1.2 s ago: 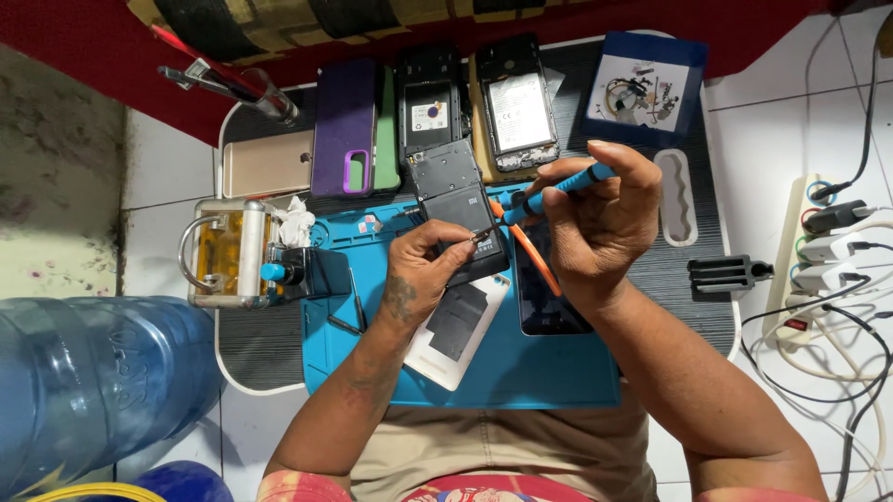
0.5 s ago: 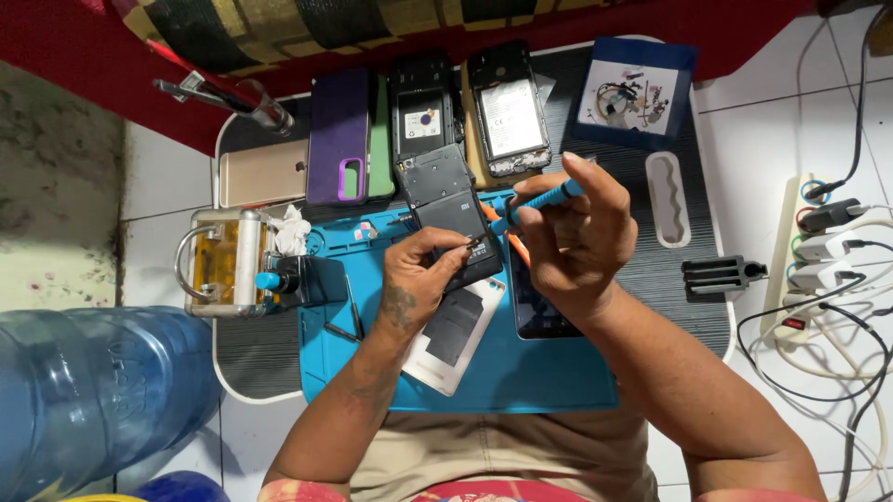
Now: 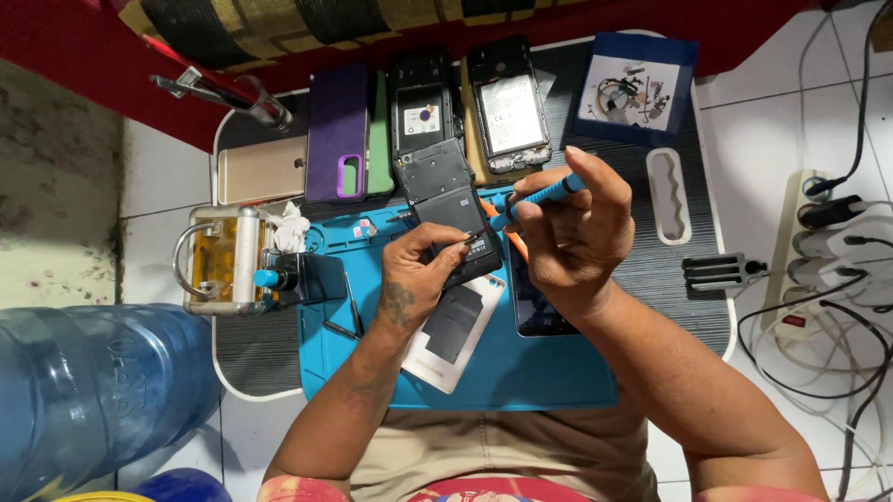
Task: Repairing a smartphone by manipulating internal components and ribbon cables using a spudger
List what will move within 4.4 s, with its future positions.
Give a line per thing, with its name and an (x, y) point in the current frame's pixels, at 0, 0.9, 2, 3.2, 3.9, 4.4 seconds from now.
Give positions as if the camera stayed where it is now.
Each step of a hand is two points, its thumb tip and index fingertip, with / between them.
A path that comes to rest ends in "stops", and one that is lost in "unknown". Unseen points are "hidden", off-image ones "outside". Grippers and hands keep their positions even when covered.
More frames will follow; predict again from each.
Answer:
black smartphone with back cover removed: (448, 211) (450, 213) (434, 204) (427, 203) (477, 233) (476, 230)
blue precision screwdriver: (534, 202) (551, 188) (536, 198) (520, 210) (541, 201) (527, 181)
left hand: (463, 240)/(467, 237) (469, 245)/(459, 217) (442, 222)/(419, 190) (448, 224)/(408, 180) (478, 252)/(461, 191) (468, 244)/(452, 187)
right hand: (527, 203)/(575, 152) (550, 188)/(614, 132) (532, 197)/(587, 149) (509, 214)/(541, 166) (532, 205)/(590, 159) (542, 145)/(561, 111)

